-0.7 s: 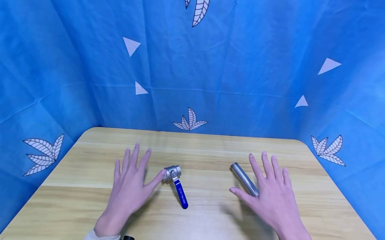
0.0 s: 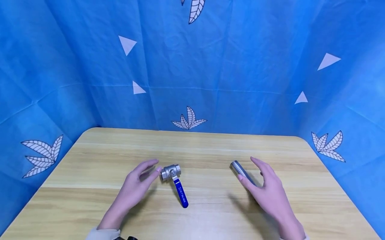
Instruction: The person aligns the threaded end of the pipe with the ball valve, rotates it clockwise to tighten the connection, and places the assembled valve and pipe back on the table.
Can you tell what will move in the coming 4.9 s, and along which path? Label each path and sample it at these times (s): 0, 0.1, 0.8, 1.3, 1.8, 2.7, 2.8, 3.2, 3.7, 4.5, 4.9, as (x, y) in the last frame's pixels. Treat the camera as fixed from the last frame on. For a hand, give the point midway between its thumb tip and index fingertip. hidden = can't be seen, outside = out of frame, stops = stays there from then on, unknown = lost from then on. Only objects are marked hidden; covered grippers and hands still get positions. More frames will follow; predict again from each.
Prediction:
threaded steel pipe: (246, 179) (246, 179) (246, 179) (249, 181) (249, 181) (246, 178) (245, 178) (245, 178) (245, 178) (250, 169) (240, 168)
left hand: (156, 164) (158, 166) (157, 171) (161, 174) (163, 173) (168, 172) (168, 172) (169, 174) (169, 174) (166, 169) (171, 167)
right hand: (244, 166) (246, 166) (254, 170) (241, 180) (244, 184) (250, 190) (250, 192) (249, 191) (247, 190) (257, 175) (253, 170)

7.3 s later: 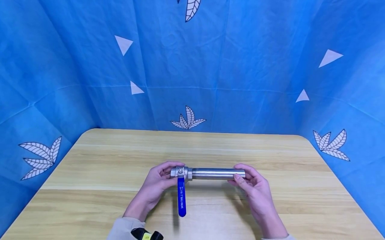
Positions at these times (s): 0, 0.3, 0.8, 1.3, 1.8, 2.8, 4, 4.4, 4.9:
right hand: (232, 172) (228, 175) (227, 175) (228, 172) (228, 171) (227, 171) (227, 172) (222, 183) (224, 182)

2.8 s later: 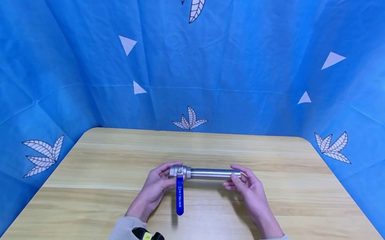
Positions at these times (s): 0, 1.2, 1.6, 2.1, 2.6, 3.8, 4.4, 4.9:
right hand: (229, 172) (228, 173) (224, 183) (225, 182) (225, 179) (223, 178) (223, 182) (225, 178)

